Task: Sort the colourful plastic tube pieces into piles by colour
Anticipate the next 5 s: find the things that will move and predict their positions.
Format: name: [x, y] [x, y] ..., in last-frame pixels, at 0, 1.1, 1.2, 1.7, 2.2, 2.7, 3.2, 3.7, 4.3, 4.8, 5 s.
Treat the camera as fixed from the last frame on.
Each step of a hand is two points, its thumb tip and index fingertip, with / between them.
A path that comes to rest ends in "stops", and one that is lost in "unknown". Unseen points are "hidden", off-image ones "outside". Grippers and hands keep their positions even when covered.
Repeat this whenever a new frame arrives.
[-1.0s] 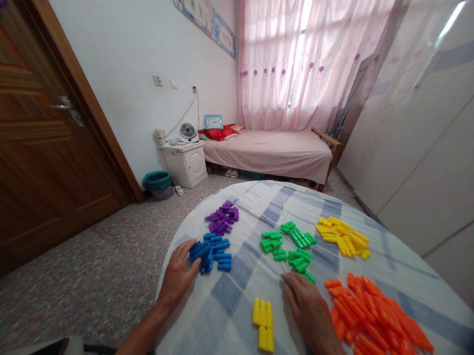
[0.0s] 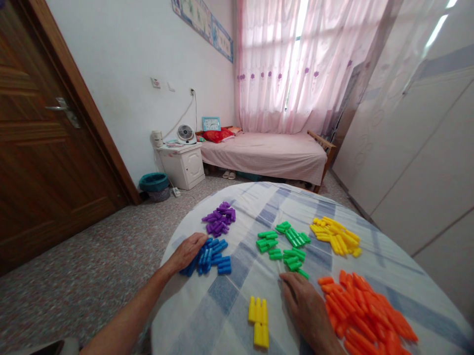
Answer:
small bunch of yellow tube pieces: [259, 321] [259, 321] [259, 321] [258, 317] [311, 266] [331, 243] hidden hidden hidden hidden hidden
left hand: [207, 236]/[212, 241] [269, 249]/[270, 237] [268, 251]/[269, 237] [261, 248]/[265, 241] [258, 244]/[262, 238] [258, 244]/[263, 238] [261, 248]/[266, 240] [262, 253]/[266, 249] [263, 247]/[264, 240] [273, 255]/[274, 247] [273, 256]/[275, 248]
right hand: [285, 284]/[278, 278] [296, 279]/[287, 272] [297, 279]/[288, 271] [256, 342]/[248, 296] [306, 273]/[310, 252] [324, 245]/[324, 235] [284, 274]/[281, 258] [283, 283]/[273, 267] [282, 279]/[278, 261] [281, 274]/[280, 258] [279, 275]/[280, 260]

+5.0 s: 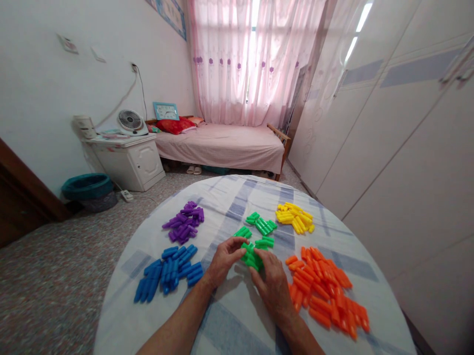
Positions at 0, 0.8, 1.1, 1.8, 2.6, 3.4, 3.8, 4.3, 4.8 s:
green tube piece: [252, 257] [235, 291] [232, 299] [233, 306] stops
green tube piece: hidden [234, 243] [233, 244] [232, 245] [237, 274] [241, 268] stops
green tube piece: hidden hidden hidden hidden [267, 246] [261, 289] stops
green tube piece: hidden hidden hidden hidden [260, 265] [259, 263] [260, 261] [240, 281] [239, 288]
left hand: [246, 251]/[248, 242] [238, 244]/[239, 235] [238, 244]/[239, 236] [238, 242]/[240, 238] [246, 247]/[250, 254] [238, 240]/[243, 239] stops
right hand: [253, 268]/[253, 252] [236, 304]/[232, 280] [231, 314]/[227, 289] [259, 263]/[255, 250] [268, 245]/[265, 240] [261, 260]/[258, 249] [259, 263]/[256, 254] [250, 266]/[246, 263] [267, 266]/[259, 259]

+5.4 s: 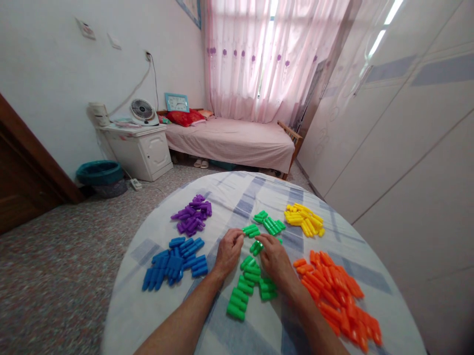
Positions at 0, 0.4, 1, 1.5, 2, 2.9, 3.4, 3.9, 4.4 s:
green tube piece: [252, 231] [252, 231] [252, 231] [252, 231] [252, 231] [252, 231] [252, 233] [260, 239] [256, 275]
right hand: [265, 254]/[254, 240] [256, 253]/[253, 244] [278, 249]/[272, 240] [272, 241]/[269, 229] [269, 234]/[269, 228] [273, 246]/[269, 236] [260, 241]/[254, 230] [265, 245]/[258, 240] [262, 228]/[255, 213]

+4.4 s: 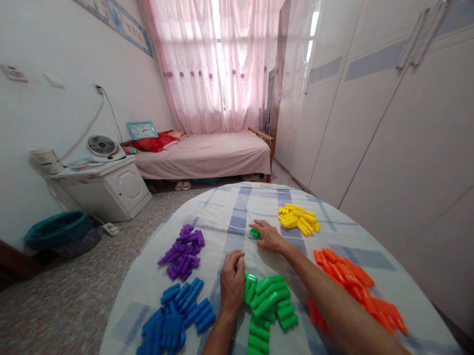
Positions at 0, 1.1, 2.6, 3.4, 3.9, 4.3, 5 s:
green tube piece: [255, 233] [259, 269] hidden hidden hidden hidden hidden
left hand: [241, 259]/[246, 255] [240, 257]/[243, 253] [238, 263]/[231, 247] [237, 266]/[234, 249] [237, 266]/[235, 250] stops
right hand: [261, 241]/[250, 226] [266, 273]/[258, 261] [263, 273]/[257, 271] stops

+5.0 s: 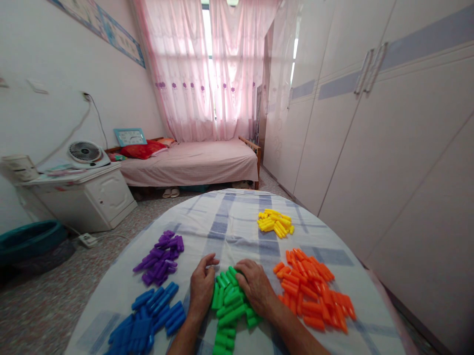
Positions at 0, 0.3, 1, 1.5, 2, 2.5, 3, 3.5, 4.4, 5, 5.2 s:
pile of green tube pieces: [232, 304] [232, 304] [232, 304] [226, 298] [228, 288] [236, 287] stops
pile of blue tube pieces: [147, 319] [147, 319] [147, 319] [147, 319] [147, 319] [147, 319] [147, 319] [176, 304] [214, 283] stops
pile of orange tube pieces: [313, 290] [313, 290] [313, 290] [313, 290] [313, 290] [313, 290] [313, 290] [282, 294] [250, 267] stops
pile of purple tube pieces: [160, 257] [160, 257] [160, 257] [160, 257] [160, 257] [160, 257] [160, 257] [160, 257] [160, 257] [195, 257] [210, 250]
pile of yellow tube pieces: [276, 223] [276, 223] [276, 223] [276, 223] [276, 223] [276, 223] [276, 223] [276, 223] [276, 223] [253, 236] [242, 241]
left hand: [213, 267]/[214, 255] [213, 267]/[214, 256] [214, 267]/[215, 256] [213, 267]/[215, 255] [211, 265]/[212, 254] [212, 263]/[214, 254] [154, 288]/[157, 269] [167, 292]/[167, 277] [142, 251]/[146, 244] [191, 240]/[200, 234] [209, 247]/[217, 238]
right hand: [237, 274]/[232, 272] [236, 274]/[232, 272] [236, 274]/[232, 272] [228, 305]/[220, 278] [226, 298]/[212, 288] [229, 282]/[223, 277] [327, 267]/[320, 255] [298, 262]/[296, 252] [295, 226]/[291, 221] [255, 226]/[252, 223] [243, 236]/[238, 232]

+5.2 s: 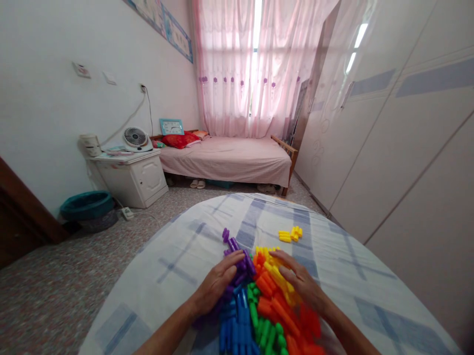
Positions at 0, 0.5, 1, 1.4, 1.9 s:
pile of green tube pieces: [265, 325] [265, 325] [265, 325] outside [255, 340]
pile of blue tube pieces: [237, 322] [237, 322] [237, 322] [237, 333] [234, 306]
pile of orange tube pieces: [285, 311] [285, 311] [285, 311] [294, 352] [298, 343]
pile of purple tube pieces: [233, 266] [221, 284] [223, 290] stops
pile of yellow tube pieces: [276, 270] [285, 278] [287, 282] stops
left hand: [235, 268]/[245, 256] [220, 234]/[224, 229] [260, 248]/[267, 247] outside outside/[259, 320]
right hand: [279, 266]/[269, 255] [302, 236]/[297, 231] [263, 245]/[258, 243] outside outside/[254, 325]

